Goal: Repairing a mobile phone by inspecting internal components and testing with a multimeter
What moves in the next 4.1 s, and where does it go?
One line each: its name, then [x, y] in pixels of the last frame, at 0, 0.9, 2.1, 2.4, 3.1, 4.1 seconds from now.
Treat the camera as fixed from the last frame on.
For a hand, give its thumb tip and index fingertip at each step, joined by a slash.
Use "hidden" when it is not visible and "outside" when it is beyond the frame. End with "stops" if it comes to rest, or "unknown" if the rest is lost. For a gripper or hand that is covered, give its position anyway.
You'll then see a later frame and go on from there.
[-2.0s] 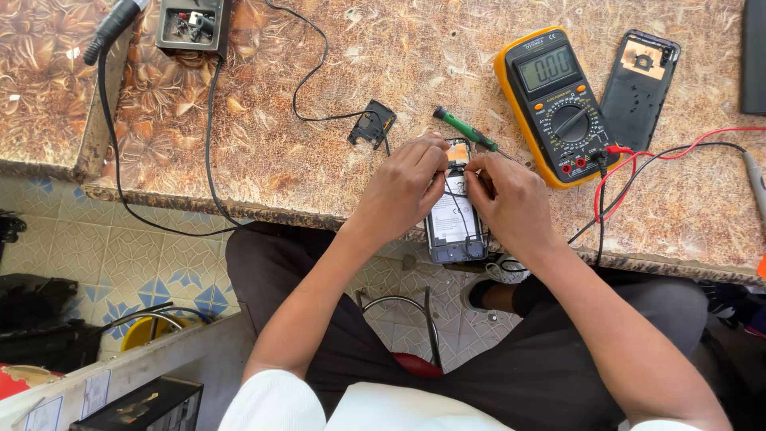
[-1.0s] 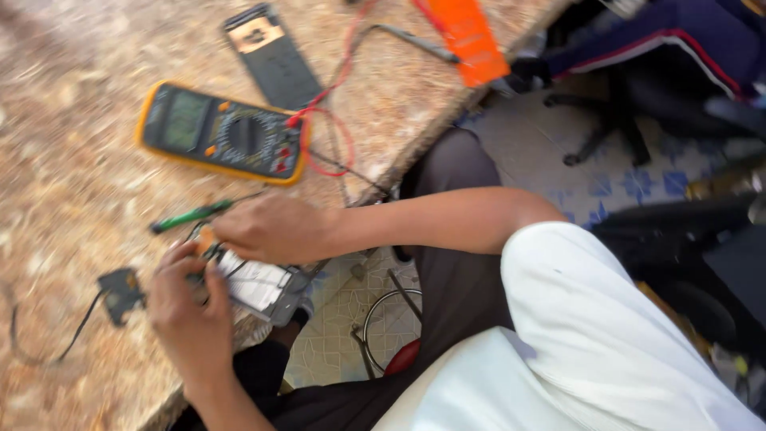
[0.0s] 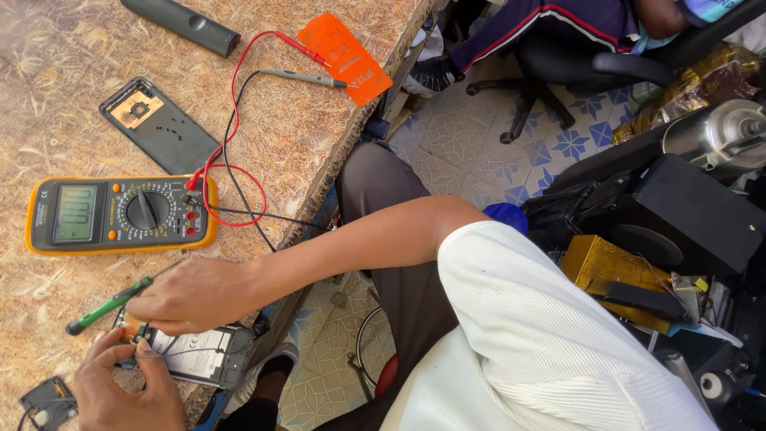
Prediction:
thin black power cable: [182, 352] [183, 356] [167, 348] [154, 347] [159, 345] [166, 343]
left hand: [138, 349]/[133, 351] [139, 353]/[135, 355] [128, 352]/[122, 360] [125, 341]/[115, 349] stops
right hand: [150, 322]/[157, 314] [148, 325]/[161, 315] [130, 322]/[125, 313] [135, 311]/[122, 310] [136, 316]/[131, 317] [147, 313]/[141, 314]

